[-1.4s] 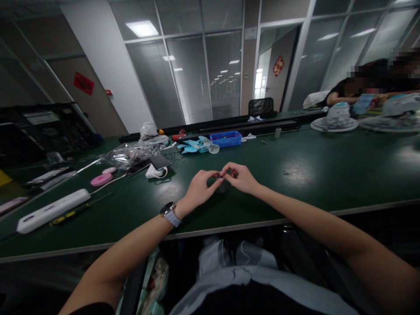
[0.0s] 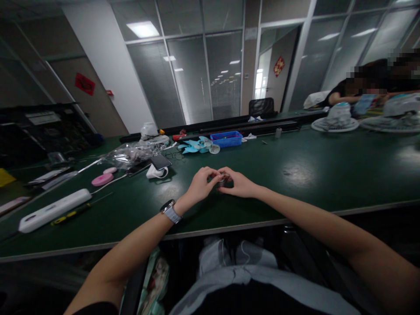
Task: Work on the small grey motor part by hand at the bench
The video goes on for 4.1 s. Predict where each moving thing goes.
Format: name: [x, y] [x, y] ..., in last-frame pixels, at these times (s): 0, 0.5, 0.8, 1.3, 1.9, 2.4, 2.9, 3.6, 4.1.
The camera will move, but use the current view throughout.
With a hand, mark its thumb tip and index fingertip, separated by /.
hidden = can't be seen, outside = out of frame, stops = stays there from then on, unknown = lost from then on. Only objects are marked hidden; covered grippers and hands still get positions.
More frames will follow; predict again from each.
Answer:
left hand: [220, 176]/[220, 178] [218, 174]/[220, 176] [210, 174]/[212, 176] [215, 185]/[215, 184] [213, 180]/[216, 180] [219, 178]/[222, 177] [221, 179]/[224, 175] [220, 177]/[223, 173] [220, 176]/[221, 174]

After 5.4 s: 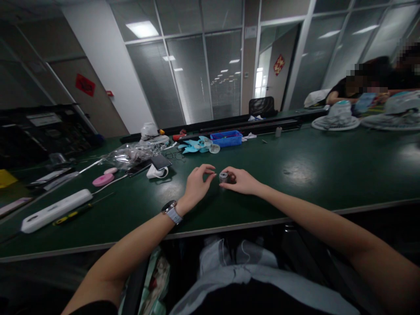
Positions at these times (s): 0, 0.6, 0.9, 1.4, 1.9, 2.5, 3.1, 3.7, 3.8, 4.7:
left hand: [214, 175]/[215, 170] [220, 177]/[220, 170] [220, 176]/[220, 172] [220, 177]/[221, 173] [219, 178]/[221, 176] [220, 177]/[221, 175] [213, 185]/[215, 182] [214, 173]/[214, 170] [218, 175]/[219, 172] [220, 177]/[222, 174]

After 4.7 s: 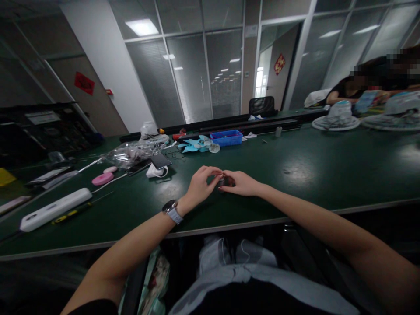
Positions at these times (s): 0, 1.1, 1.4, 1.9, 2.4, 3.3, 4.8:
left hand: [220, 177]/[222, 174] [220, 176]/[220, 174] [219, 175]/[220, 174] [214, 173]/[215, 170] [210, 183]/[213, 179] [220, 177]/[221, 171] [219, 176]/[218, 169]

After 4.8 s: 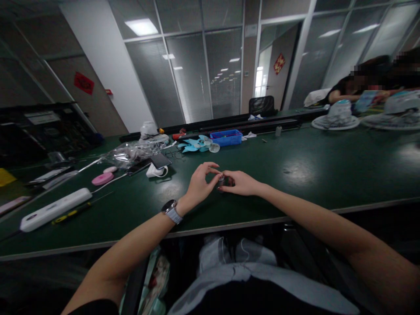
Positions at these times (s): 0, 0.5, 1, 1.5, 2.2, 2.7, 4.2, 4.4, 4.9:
left hand: [219, 175]/[218, 168] [210, 183]/[213, 178] [211, 174]/[212, 168] [220, 175]/[220, 170] [221, 176]/[220, 172] [209, 182]/[212, 175] [219, 177]/[219, 170] [220, 176]/[219, 169] [210, 183]/[213, 175]

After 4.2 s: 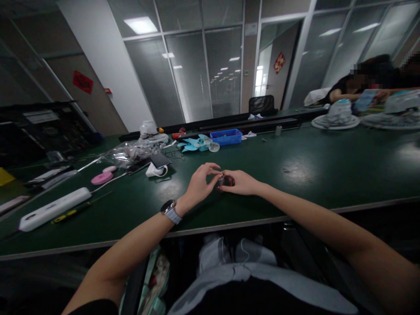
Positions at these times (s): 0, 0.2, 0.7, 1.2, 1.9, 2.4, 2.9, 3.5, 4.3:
small grey motor part: [220, 181] [220, 181] [219, 180] [220, 180] [221, 180] [217, 170] [210, 166] [206, 165] [206, 165]
left hand: [219, 176]/[219, 170] [220, 175]/[219, 169] [210, 183]/[212, 174] [217, 173]/[215, 168] [221, 176]/[219, 171] [216, 165]/[213, 161] [210, 164]/[210, 158] [205, 162]/[205, 157] [207, 165]/[206, 157]
right hand: [220, 189]/[221, 182] [220, 189]/[220, 181] [220, 190]/[216, 179] [220, 190]/[218, 180] [220, 189]/[221, 182] [215, 178]/[216, 173] [212, 173]/[209, 168] [206, 173]/[207, 167] [207, 172]/[207, 165]

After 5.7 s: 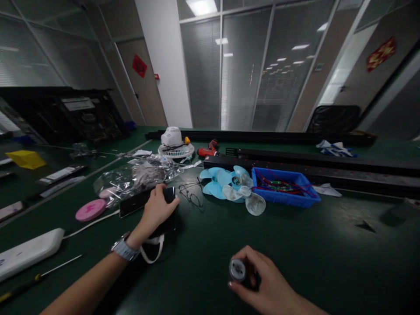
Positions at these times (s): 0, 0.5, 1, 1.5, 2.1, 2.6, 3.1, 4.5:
black smartphone: [168, 210] [163, 212] [162, 217] [162, 214] [169, 211] [171, 209] [172, 211] [174, 212]
white power bank: hidden [149, 220] [149, 231] [149, 231] [152, 214] stops
left hand: [177, 197]/[166, 188] [167, 224]/[148, 200] [169, 239]/[152, 206] [170, 239]/[152, 207] [171, 244]/[158, 215] [170, 244]/[157, 217] [172, 246]/[169, 225] [174, 248]/[170, 224]
right hand: [233, 289]/[232, 269] [232, 231]/[228, 217] [157, 225]/[167, 228] [170, 220]/[172, 226] [170, 219]/[172, 211] [175, 218]/[175, 210] [180, 232]/[173, 208] [171, 238]/[174, 208]

